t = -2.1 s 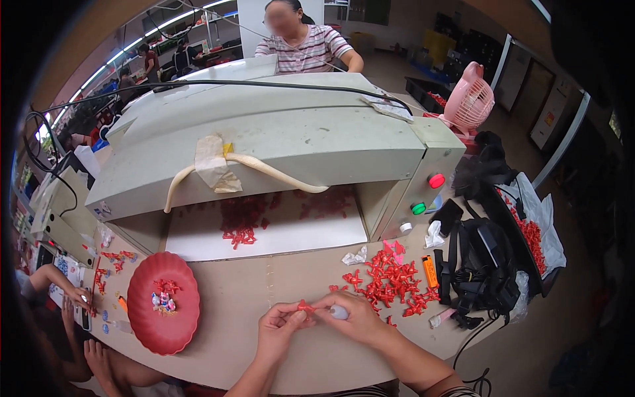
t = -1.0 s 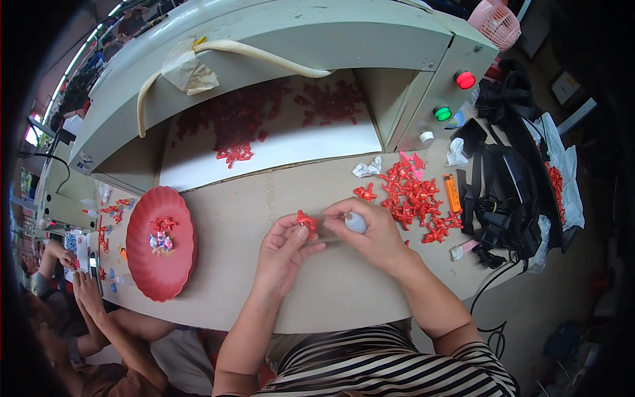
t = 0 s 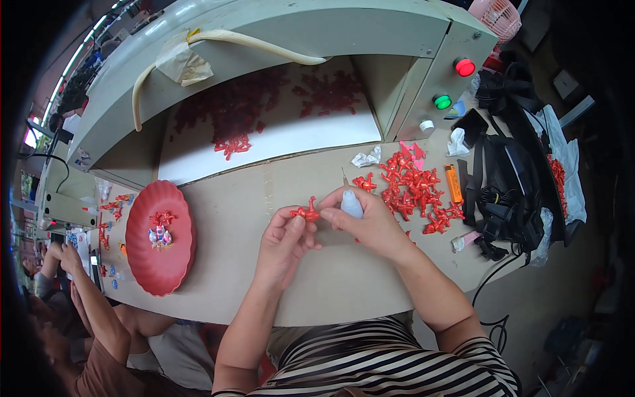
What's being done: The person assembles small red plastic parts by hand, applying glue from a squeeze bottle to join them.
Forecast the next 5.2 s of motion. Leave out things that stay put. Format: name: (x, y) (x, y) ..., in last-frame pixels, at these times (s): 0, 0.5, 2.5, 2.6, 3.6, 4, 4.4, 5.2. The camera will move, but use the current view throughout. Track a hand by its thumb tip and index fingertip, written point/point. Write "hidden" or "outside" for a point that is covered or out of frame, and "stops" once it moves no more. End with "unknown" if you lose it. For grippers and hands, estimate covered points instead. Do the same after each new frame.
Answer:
small translucent glue squeeze bottle: (351, 204) (351, 205) (362, 207) (361, 207) (360, 204) (366, 200) (368, 198) (369, 195)
red plastic figure body: (309, 213) (311, 221) (323, 213) (323, 213) (324, 211) (328, 207) (330, 205) (332, 201)
left hand: (299, 221)/(307, 213) (300, 220)/(310, 216) (314, 214)/(324, 212) (314, 213)/(324, 212) (314, 211)/(325, 209) (319, 208)/(330, 207) (320, 206)/(331, 203) (319, 205)/(330, 200)
right hand: (329, 213)/(325, 208) (329, 218)/(325, 211) (339, 217)/(340, 212) (339, 217)/(340, 213) (339, 214)/(340, 210) (342, 208)/(345, 205) (345, 204)/(349, 202) (345, 202)/(344, 187)

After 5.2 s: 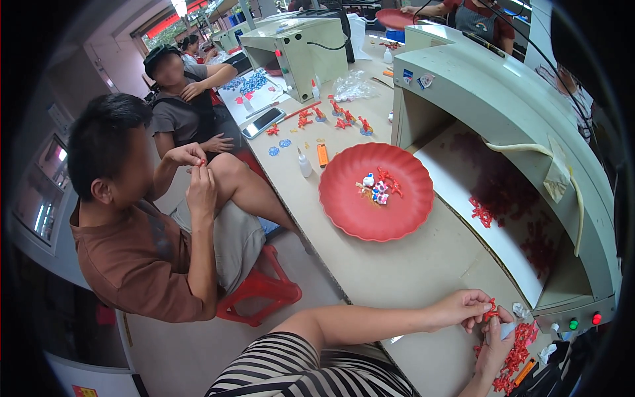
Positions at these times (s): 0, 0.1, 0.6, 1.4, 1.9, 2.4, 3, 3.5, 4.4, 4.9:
small translucent glue squeeze bottle: (507, 330) (509, 331) (503, 328) (510, 336) (508, 329) (498, 326) (506, 326) (522, 326) stops
red plastic figure body: (491, 311) (493, 312) (491, 296) (487, 291) (492, 289) (489, 280) (488, 280) (486, 280) (492, 290) (490, 291)
left hand: (489, 306)/(491, 309) (491, 309)/(493, 310) (484, 301)/(489, 294) (484, 299)/(488, 288) (487, 291)/(492, 285) (486, 282)/(491, 279) (485, 284)/(491, 281) (486, 284)/(490, 282) (488, 293)/(491, 290) (486, 293)/(490, 290)
right hand: (495, 319)/(501, 310) (498, 322)/(503, 312) (495, 318)/(500, 306) (504, 322)/(504, 315) (499, 320)/(511, 309) (487, 327)/(499, 316) (514, 328)/(509, 323) (533, 331)/(520, 321) (525, 329)/(517, 323) (526, 330)/(517, 324)

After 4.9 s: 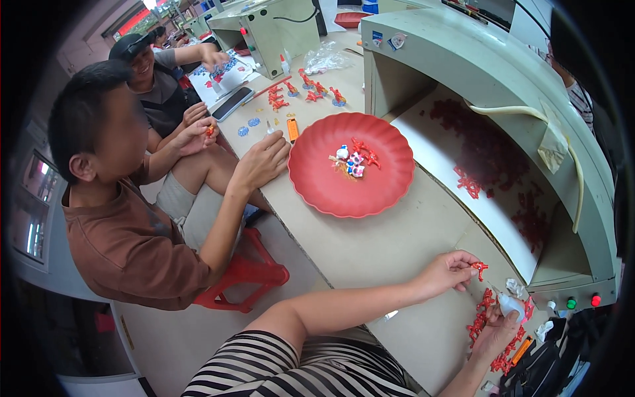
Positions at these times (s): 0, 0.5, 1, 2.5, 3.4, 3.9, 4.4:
small translucent glue squeeze bottle: (511, 307) (505, 308) (495, 310) (490, 306) stops
red plastic figure body: (479, 268) (469, 266) (464, 268) stops
left hand: (476, 271)/(480, 267) (465, 272)/(468, 265) (461, 277)/(464, 265) (462, 279)/(464, 270) stops
right hand: (520, 311)/(511, 303) (506, 309)/(510, 303) (486, 308)/(499, 304) (479, 305)/(493, 302) stops

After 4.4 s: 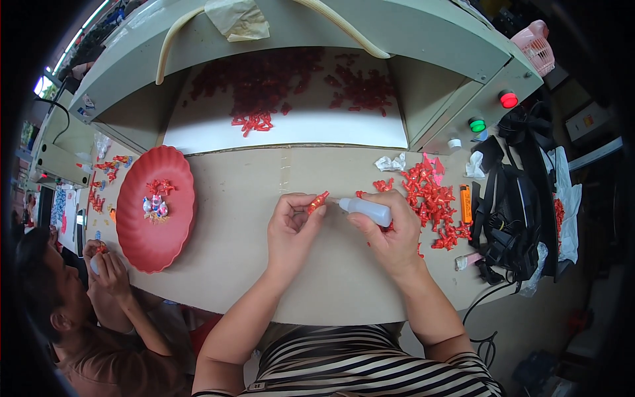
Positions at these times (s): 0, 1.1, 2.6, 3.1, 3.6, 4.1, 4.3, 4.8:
small translucent glue squeeze bottle: (367, 210) hidden (367, 210) (362, 173) (361, 98) (360, 103) (380, 158) (392, 205)
red plastic figure body: (317, 201) (317, 202) (317, 201) (306, 187) (307, 183) (310, 184) (314, 190) (329, 207)
small red plastic limb piece: hidden hidden hidden hidden hidden hidden (350, 151) (360, 196)
left hand: (324, 211)/(315, 202) (321, 211)/(315, 200) (322, 209)/(314, 199) (305, 196)/(305, 181) (301, 191)/(305, 179) (306, 193)/(309, 182) (311, 200)/(313, 186) (329, 218)/(324, 201)

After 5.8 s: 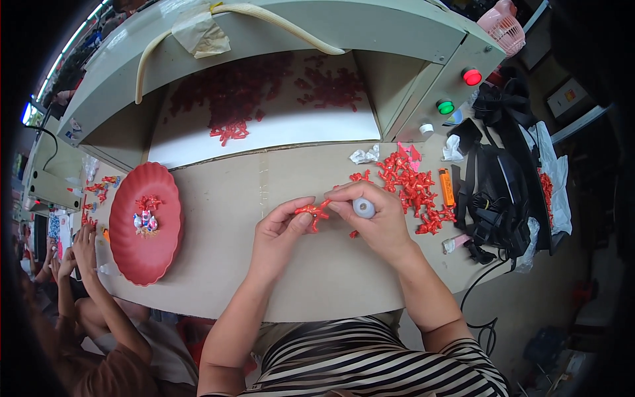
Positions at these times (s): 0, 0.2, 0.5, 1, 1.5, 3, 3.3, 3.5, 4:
red plastic figure body: (313, 211) (313, 212) (313, 213) (311, 214) (310, 213) (326, 210) stops
left hand: (306, 217)/(313, 202) (310, 217)/(313, 201) (309, 217)/(313, 202) (305, 216)/(310, 204) (304, 213)/(307, 205) (318, 208)/(324, 203) unknown

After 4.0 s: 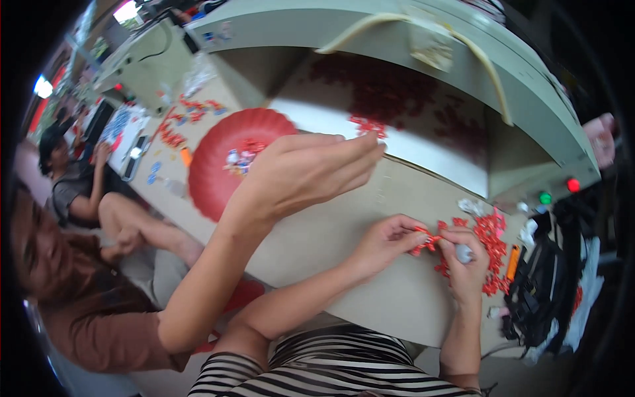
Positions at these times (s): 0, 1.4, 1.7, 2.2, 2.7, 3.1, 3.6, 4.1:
small translucent glue squeeze bottle: (463, 253) (475, 277) (464, 239) (462, 246) (461, 249) (459, 249) (450, 252) (449, 251)
red plastic figure body: (426, 240) (433, 263) (429, 250) (424, 233) (422, 235) (421, 235) (410, 236) (409, 236)
small red plastic limb piece: (437, 238) (445, 261) (435, 225) (435, 232) (434, 235) (431, 235) (422, 236) (422, 235)
left hand: (422, 238)/(427, 232) (429, 263)/(433, 252) unknown
right hand: (444, 244)/(447, 237) (450, 270)/(455, 262) (444, 233)/(446, 224) (440, 239)/(442, 233) (440, 242)/(442, 236) (436, 242)/(439, 234) (429, 244)/(430, 236) (430, 244)/(430, 235)

